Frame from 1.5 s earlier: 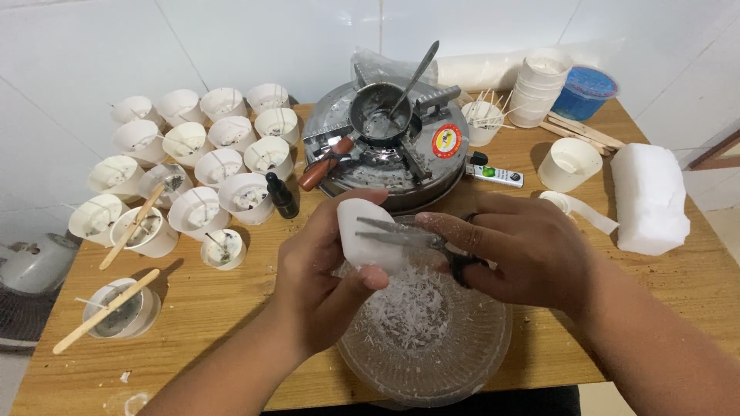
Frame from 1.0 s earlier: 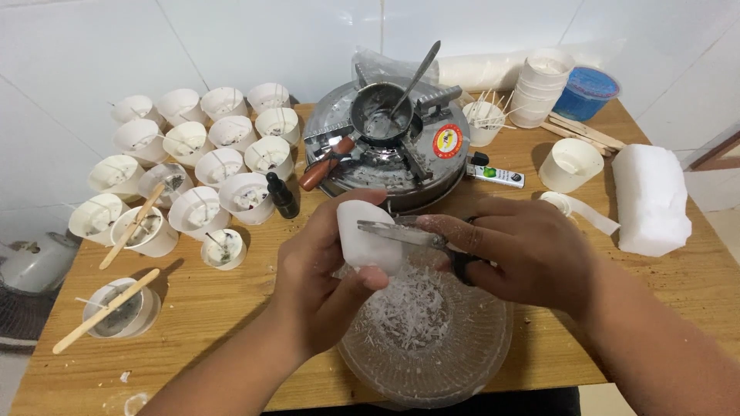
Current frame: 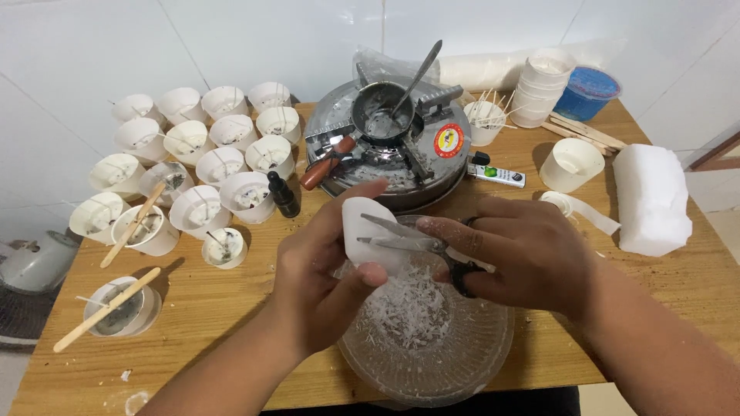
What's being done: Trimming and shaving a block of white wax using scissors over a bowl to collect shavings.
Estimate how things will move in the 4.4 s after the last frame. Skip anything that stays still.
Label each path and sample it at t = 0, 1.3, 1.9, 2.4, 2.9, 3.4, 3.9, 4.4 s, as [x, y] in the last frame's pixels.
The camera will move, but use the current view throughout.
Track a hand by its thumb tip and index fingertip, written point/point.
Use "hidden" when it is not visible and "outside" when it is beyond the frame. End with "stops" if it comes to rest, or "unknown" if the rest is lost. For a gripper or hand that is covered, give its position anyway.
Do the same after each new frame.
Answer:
small white wax block: [373, 235] [375, 236] [373, 233] [374, 231] [380, 253] [389, 245] [387, 255] [391, 259]
black-handled scissors: [431, 244] [432, 244] [430, 243] [429, 232] [467, 228] [468, 226] [465, 227] [479, 223]
left hand: [376, 268]/[377, 186] [376, 270]/[377, 188] [375, 274]/[377, 187] [370, 255]/[380, 184] [357, 235]/[386, 213] [362, 224]/[392, 237] [400, 293]/[396, 239] [421, 303]/[397, 241]
right hand: [439, 266]/[425, 223] [437, 270]/[425, 220] [438, 267]/[422, 223] [444, 248]/[426, 215] [491, 257]/[457, 195] [474, 268]/[462, 192] [458, 259]/[459, 200] [452, 253]/[454, 215]

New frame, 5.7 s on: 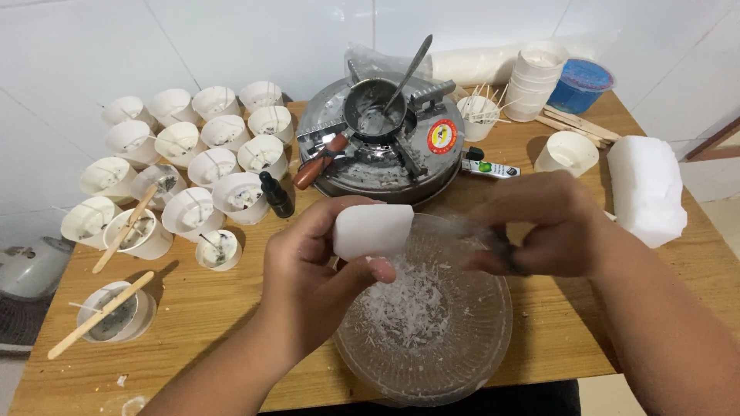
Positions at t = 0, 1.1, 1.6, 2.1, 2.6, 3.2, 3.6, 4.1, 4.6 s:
small white wax block: [373, 231] [405, 269] [349, 209] [374, 206] [380, 213] [364, 206] [369, 216] [379, 236] [390, 239]
black-handled scissors: [483, 235] [458, 240] [442, 247] [439, 256] [441, 261] [449, 263] [451, 244] [441, 252] [444, 267]
left hand: [399, 268]/[375, 215] [418, 292]/[400, 241] [309, 206]/[364, 209] [361, 228]/[372, 188] [371, 240]/[352, 198] [350, 226]/[343, 178] [343, 224]/[368, 182] [383, 271]/[372, 207] [395, 266]/[384, 213]
right hand: [467, 262]/[459, 233] [431, 275]/[425, 240] [420, 300]/[402, 247] [415, 305]/[434, 269] [414, 313]/[391, 262] [426, 316]/[403, 261] [415, 285]/[404, 223] [416, 307]/[400, 256] [422, 319]/[392, 260]

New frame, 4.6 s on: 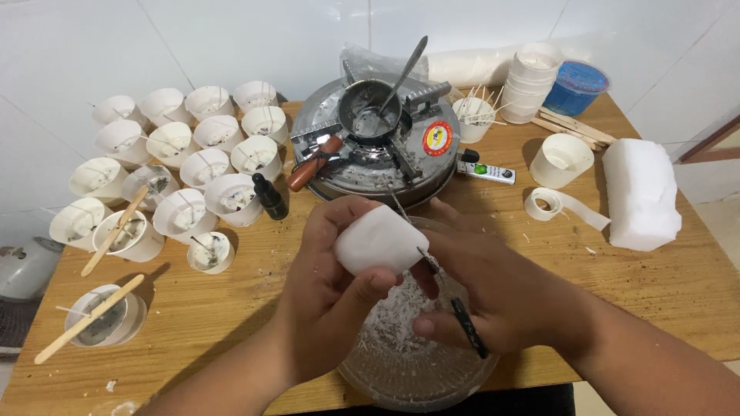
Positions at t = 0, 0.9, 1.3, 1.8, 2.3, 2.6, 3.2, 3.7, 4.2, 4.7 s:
small white wax block: [382, 243] [369, 243] [386, 267] [375, 259] [372, 263] [371, 264] [368, 258] stops
black-handled scissors: [437, 272] [451, 256] [432, 270] [424, 251] [425, 250] [425, 250] [423, 257] [422, 267] [423, 254] [420, 260]
left hand: [386, 271]/[376, 216] [393, 265]/[357, 226] [389, 283]/[382, 261] [392, 288]/[374, 252] [392, 290]/[373, 256] [392, 292]/[373, 257] [383, 284]/[373, 252] [385, 284]/[376, 250] [387, 289]/[372, 255] [383, 283]/[374, 249]
right hand: [414, 326]/[384, 264] [422, 315]/[443, 287] [408, 323]/[386, 256] [403, 274]/[406, 271] [413, 271]/[399, 260] [412, 273]/[412, 269] [401, 292]/[389, 256] [398, 317]/[398, 267] [405, 276]/[407, 268] [400, 309]/[403, 275]

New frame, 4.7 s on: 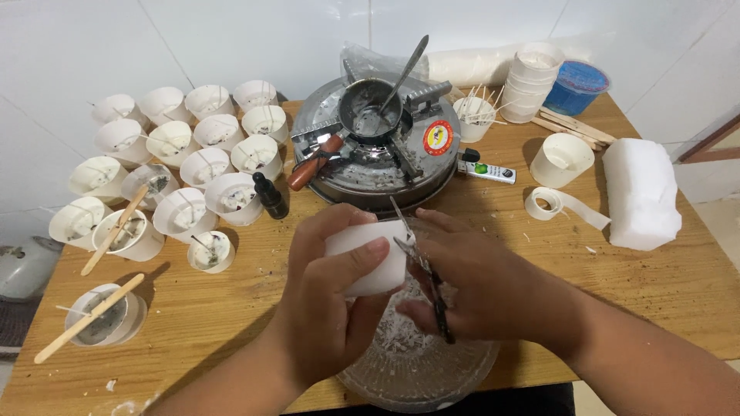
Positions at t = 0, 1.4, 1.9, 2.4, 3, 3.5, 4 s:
black-handled scissors: [420, 259] [420, 263] [422, 269] [421, 271] [422, 264] [421, 275] [419, 272]
right hand: [400, 308]/[403, 274] [393, 317]/[407, 281] [400, 333]/[423, 294] [403, 342]/[420, 293] [401, 287]/[420, 279] [403, 337]/[417, 285] [397, 311]/[380, 258]

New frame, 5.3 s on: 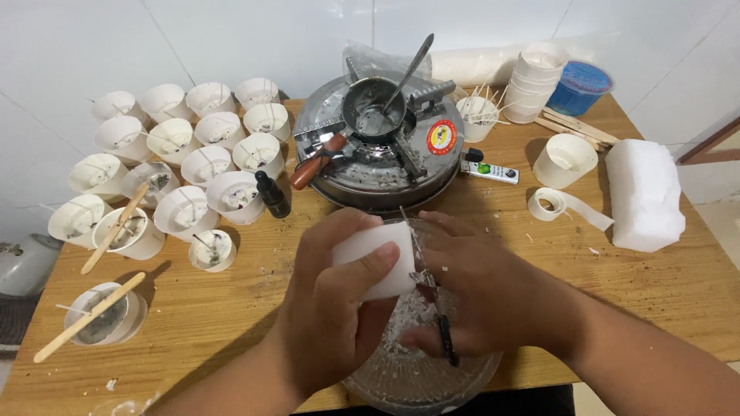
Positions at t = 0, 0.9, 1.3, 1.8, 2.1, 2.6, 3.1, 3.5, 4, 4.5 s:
black-handled scissors: [425, 280] [428, 277] [426, 265] [429, 274] [427, 275] [429, 277] [429, 275] [430, 278] [429, 262] [430, 287]
right hand: [405, 340]/[390, 274] [402, 334]/[386, 256] [397, 302]/[396, 266] [395, 315]/[401, 271] [398, 322]/[390, 270] [402, 328]/[388, 266] [400, 323]/[390, 267] [404, 341]/[385, 266] [409, 289]/[399, 268] [416, 362]/[380, 274]

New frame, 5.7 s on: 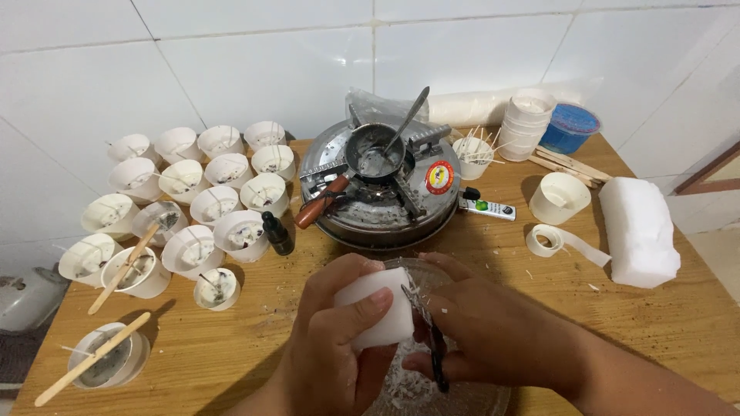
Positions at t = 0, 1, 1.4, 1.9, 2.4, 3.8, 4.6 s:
small white wax block: [375, 306] [379, 314] [390, 317] [389, 315] [389, 326] [387, 312] [387, 309]
black-handled scissors: [423, 312] [431, 309] [435, 323] [437, 321] [435, 308] [432, 316] [432, 321]
left hand: [391, 337]/[377, 298] [400, 342]/[378, 304] [401, 353]/[390, 304] [399, 347]/[389, 306] [393, 337]/[389, 292] [399, 342]/[393, 301] [403, 335]/[396, 299]
right hand: [407, 369]/[426, 333] [412, 330]/[404, 313] [408, 380]/[399, 323] [407, 369]/[398, 327] [411, 331]/[405, 318] [408, 376]/[390, 302] [408, 399]/[398, 315]

